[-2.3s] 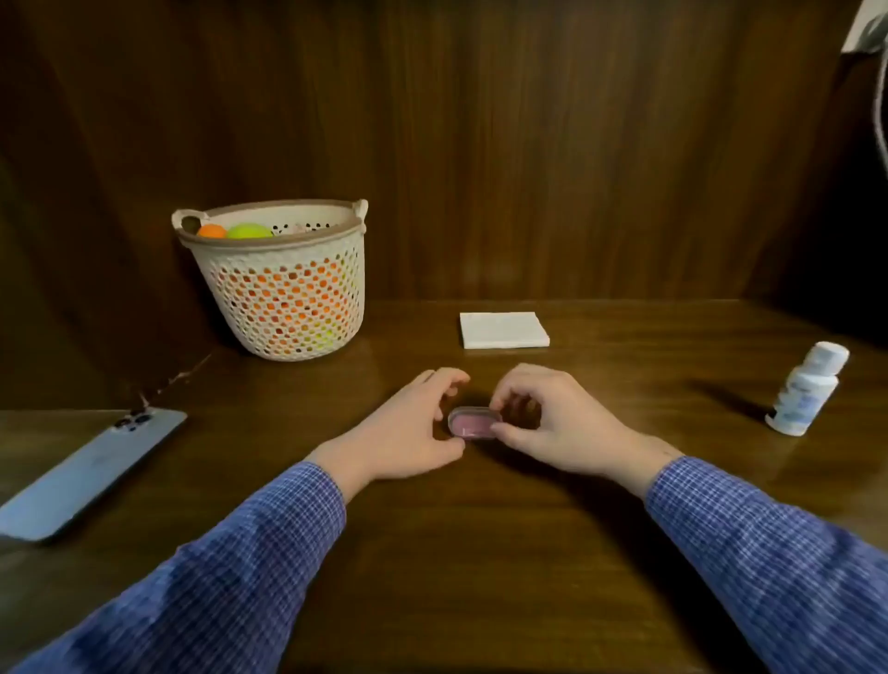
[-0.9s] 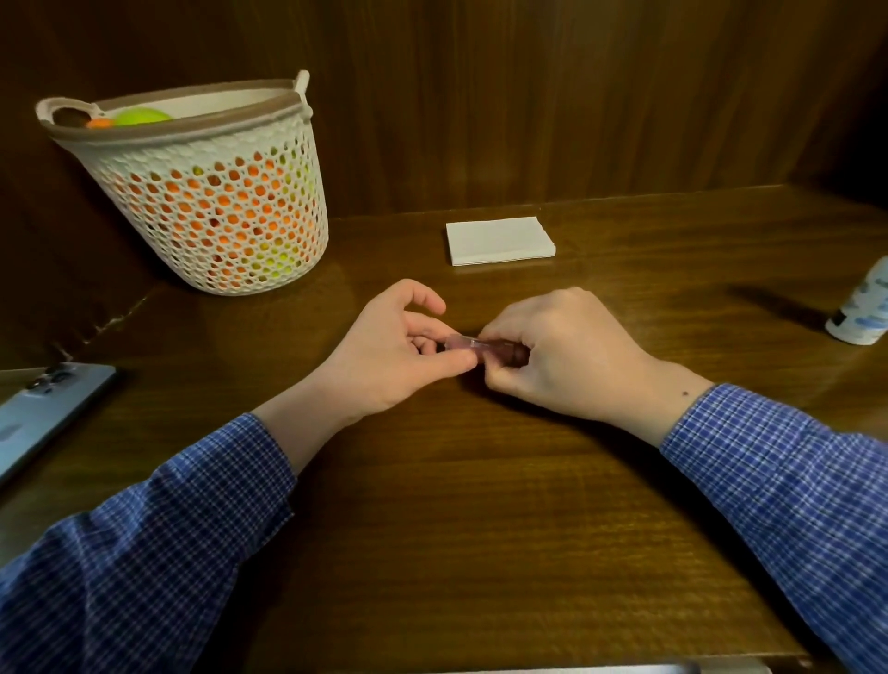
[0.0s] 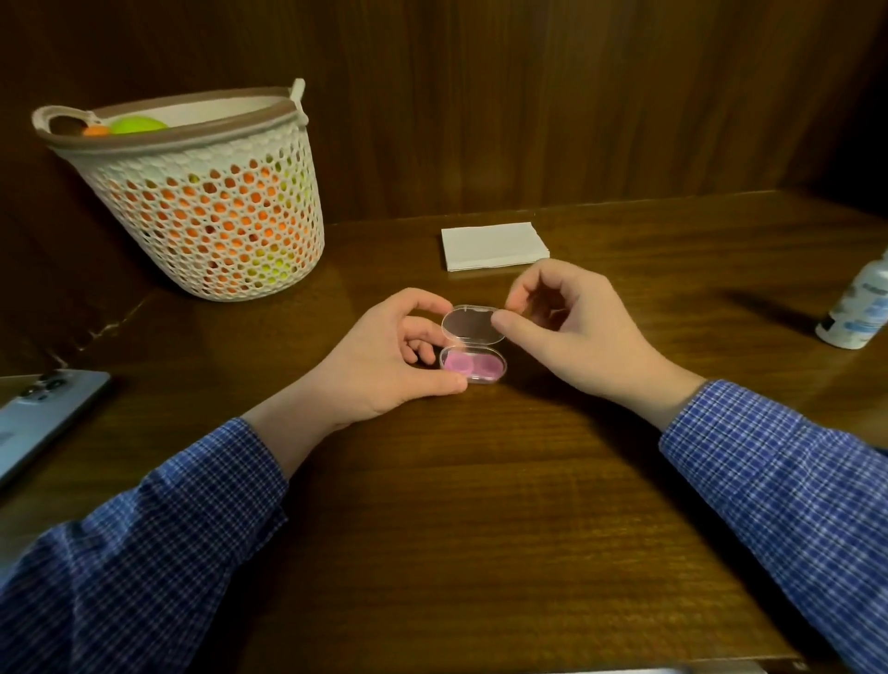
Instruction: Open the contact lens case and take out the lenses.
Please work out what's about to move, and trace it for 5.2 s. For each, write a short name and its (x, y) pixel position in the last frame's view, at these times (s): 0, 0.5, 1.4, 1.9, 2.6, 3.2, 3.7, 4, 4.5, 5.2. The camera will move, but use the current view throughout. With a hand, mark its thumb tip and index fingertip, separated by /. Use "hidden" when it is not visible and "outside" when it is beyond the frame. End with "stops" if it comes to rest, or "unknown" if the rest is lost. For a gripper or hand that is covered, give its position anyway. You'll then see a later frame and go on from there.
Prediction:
clear oval hinged box: (473, 354) (470, 347) (448, 341) (452, 342) (452, 341) (411, 317) stops
clear two-well contact lens case: (473, 367) (472, 365) (494, 348) (491, 370) (490, 372) (494, 375) (499, 384) stops
pink lens case cap: (487, 366) (495, 359) (511, 347) (506, 366) (505, 369) (507, 371) (511, 381) stops
pink lens case cap: (459, 364) (458, 364) (479, 343) (476, 369) (475, 371) (479, 374) (483, 381) stops
left hand: (467, 382)/(457, 308) (469, 381)/(462, 321) (449, 362)/(447, 328) (447, 348)/(449, 340) (445, 347)/(452, 346) (457, 342)/(459, 325) (495, 388)/(498, 362) (488, 392)/(498, 373) (488, 386)/(497, 372) (487, 389)/(493, 379)
right hand: (494, 314)/(506, 311) (472, 360)/(478, 361) (497, 340)/(490, 334) (490, 352)/(462, 334) (488, 357)/(463, 338) (496, 367)/(492, 363) (502, 376)/(506, 365) (495, 391)/(501, 380) stops

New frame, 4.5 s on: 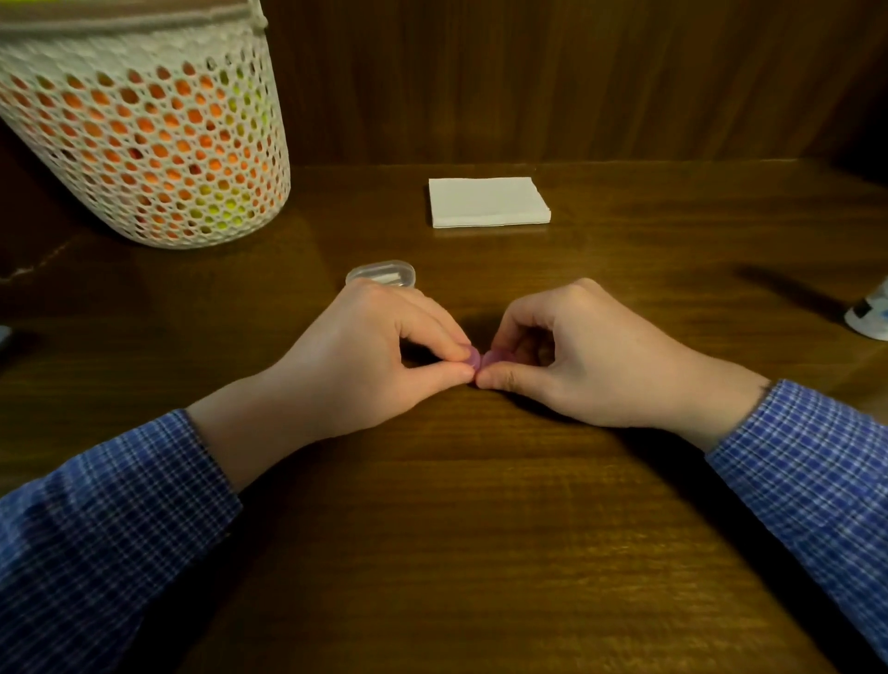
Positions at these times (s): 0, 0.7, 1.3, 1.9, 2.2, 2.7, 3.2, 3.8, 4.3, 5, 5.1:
clear two-well contact lens case: (480, 366) (480, 366) (484, 362) (486, 365) (488, 366) (488, 364) (485, 360) (480, 328) (479, 326) (490, 378) (490, 374)
pink lens case cap: (494, 360) (496, 359) (498, 357) (502, 355) (503, 356) (505, 355) (501, 351) (501, 319) (500, 318) (513, 375) (513, 371)
pink lens case cap: (470, 359) (470, 359) (475, 357) (478, 359) (480, 363) (479, 361) (468, 358) (465, 331) (461, 327) (471, 375) (471, 370)
left hand: (473, 365)/(485, 349) (471, 369)/(479, 356) (478, 369)/(485, 355) (481, 370)/(487, 355) (481, 371)/(488, 359) (478, 369)/(485, 355) (479, 375)/(485, 352) (473, 305)/(480, 356) (474, 304)/(467, 361) (491, 345)/(454, 394) (493, 336)/(457, 389)
right hand: (469, 379)/(479, 363) (474, 379)/(486, 365) (481, 359)/(487, 353) (485, 368)/(488, 361) (488, 370)/(491, 362) (487, 366)/(485, 359) (481, 363)/(479, 349) (477, 335)/(480, 312) (472, 321)/(474, 329) (469, 371)/(531, 394) (470, 363)/(532, 387)

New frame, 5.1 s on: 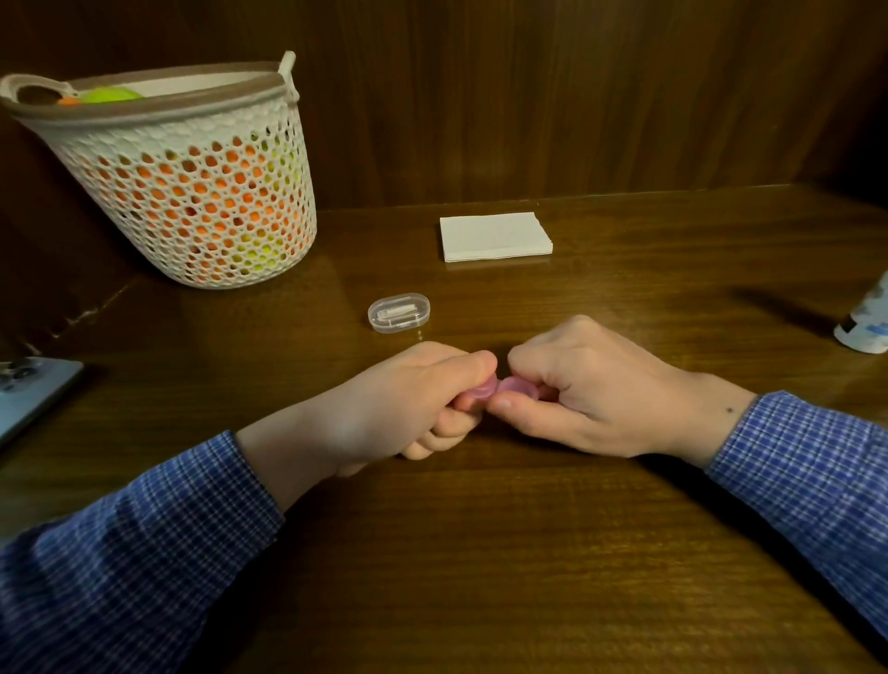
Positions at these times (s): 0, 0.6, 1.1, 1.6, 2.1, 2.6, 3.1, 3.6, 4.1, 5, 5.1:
clear two-well contact lens case: (497, 392) (493, 383) (491, 373) (504, 366) (498, 378) stops
pink lens case cap: (518, 389) (514, 382) (510, 372) (519, 362) (515, 371) (512, 376) stops
pink lens case cap: (480, 389) (482, 377) (476, 368) (487, 365) (483, 375) stops
left hand: (498, 359)/(468, 406) (488, 357)/(476, 403) (483, 343)/(470, 391) (474, 355)/(481, 341) (486, 387)/(500, 373) (488, 387)/(500, 375) stops
right hand: (478, 382)/(535, 403) (466, 380)/(533, 414) (466, 373)/(534, 394) (498, 374)/(495, 364) (499, 384)/(498, 362) (501, 389)/(490, 351) (501, 391)/(491, 344) (500, 394)/(493, 341) (503, 393)/(492, 340) (508, 391)/(489, 342) (501, 394)/(491, 342)

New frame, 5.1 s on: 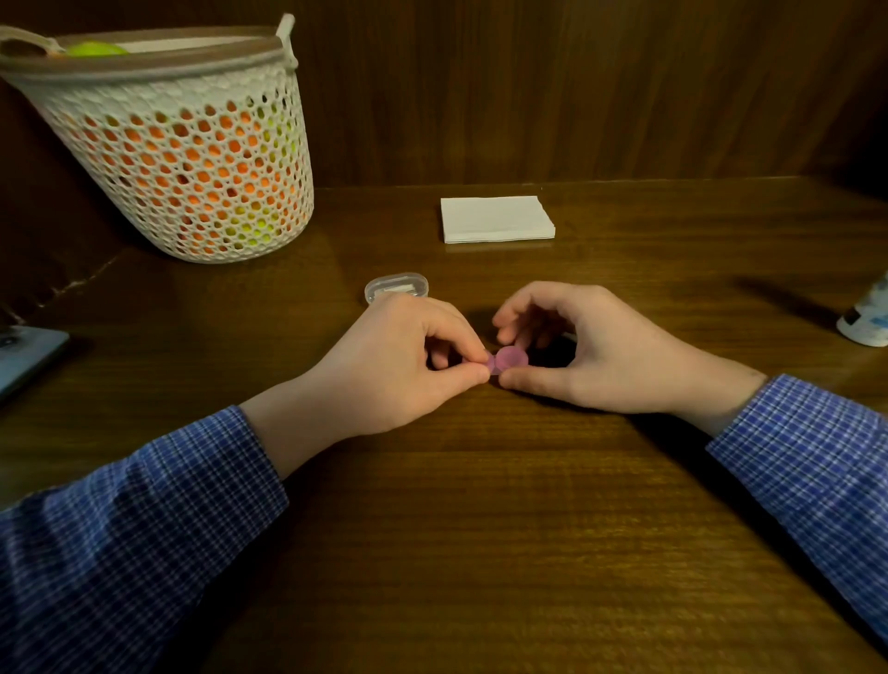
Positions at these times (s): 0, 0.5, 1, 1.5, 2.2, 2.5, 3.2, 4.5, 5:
pink lens case cap: (511, 360) (511, 358) (511, 358) (512, 359) (539, 311) (534, 304) (532, 294) hidden hidden
pink lens case cap: (483, 363) (482, 361) (483, 363) (482, 363) (480, 363) (479, 362) (479, 362) (497, 371) (501, 365)
left hand: (486, 371)/(496, 362) (485, 372)/(495, 362) (485, 372)/(497, 362) (485, 372)/(496, 362) (485, 372)/(496, 362) (487, 372)/(498, 361) (488, 372)/(498, 361) (477, 376)/(488, 310) (495, 370)/(489, 287)
right hand: (499, 376)/(490, 323) (498, 378)/(489, 321) (499, 374)/(489, 323) (503, 370)/(493, 331) (527, 315)/(532, 305) (521, 305)/(535, 293) (518, 289)/(541, 265) (492, 368)/(496, 297) (487, 384)/(489, 300)

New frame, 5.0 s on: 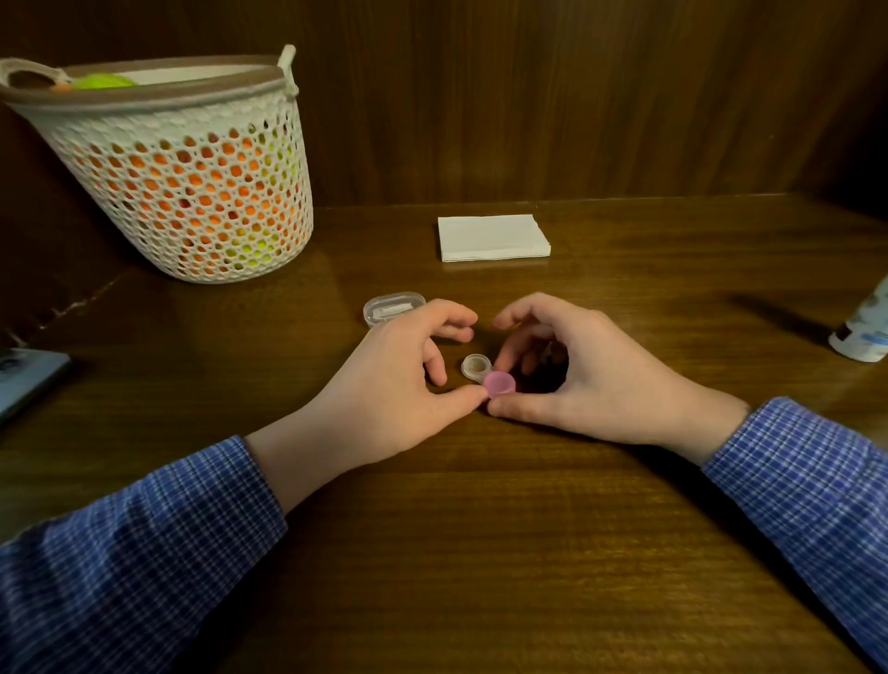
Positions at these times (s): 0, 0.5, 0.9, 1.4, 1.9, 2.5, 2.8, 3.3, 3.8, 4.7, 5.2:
left hand: (493, 390)/(486, 308) (485, 394)/(486, 325) (486, 394)/(486, 332) (482, 395)/(484, 356) stops
right hand: (485, 405)/(485, 320) (498, 394)/(482, 324) (485, 390)/(487, 377) (490, 394)/(486, 384) (494, 394)/(483, 340) (498, 396)/(487, 319) (495, 393)/(491, 325) (497, 394)/(489, 338) (497, 389)/(489, 345) (494, 392)/(483, 331) (497, 391)/(485, 330)

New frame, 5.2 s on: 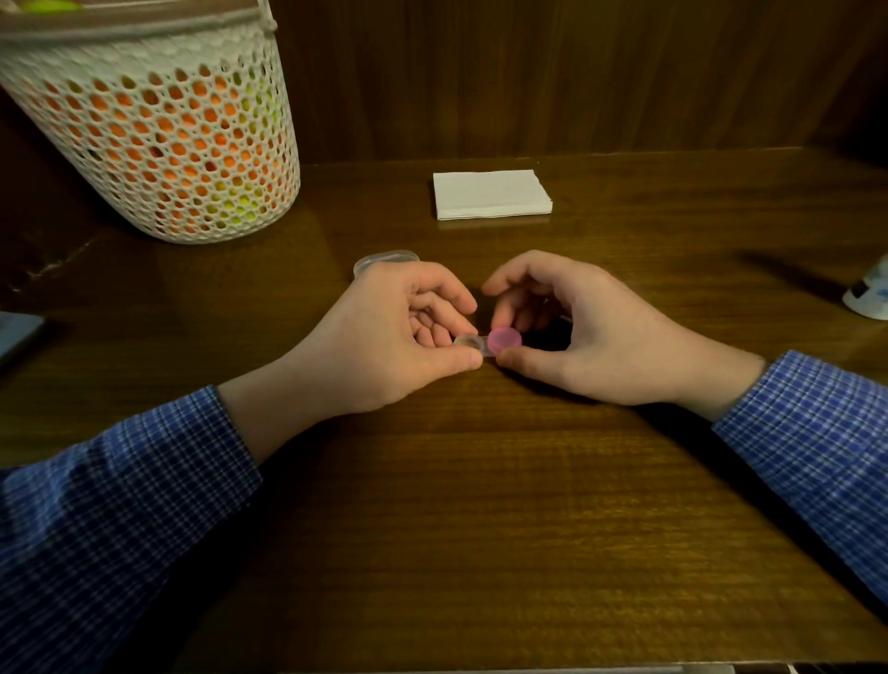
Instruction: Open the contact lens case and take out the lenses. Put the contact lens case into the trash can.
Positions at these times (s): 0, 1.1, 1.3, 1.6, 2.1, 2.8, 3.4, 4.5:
clear two-well contact lens case: (484, 345) (487, 345) (488, 346) (487, 345) (486, 345) (215, 400) hidden outside
pink lens case cap: (504, 341) (566, 271) (558, 270) (553, 273) (553, 273) (553, 273) hidden hidden
left hand: (479, 357)/(482, 310) (479, 356)/(480, 308) (481, 356)/(482, 307) (482, 357)/(485, 298) (481, 355)/(482, 294) (213, 441)/(160, 306) unknown
right hand: (494, 352)/(482, 288) (556, 274)/(562, 264) (552, 273)/(552, 260) (552, 260)/(561, 233) (496, 357)/(483, 293) (231, 415)/(205, 293) unknown

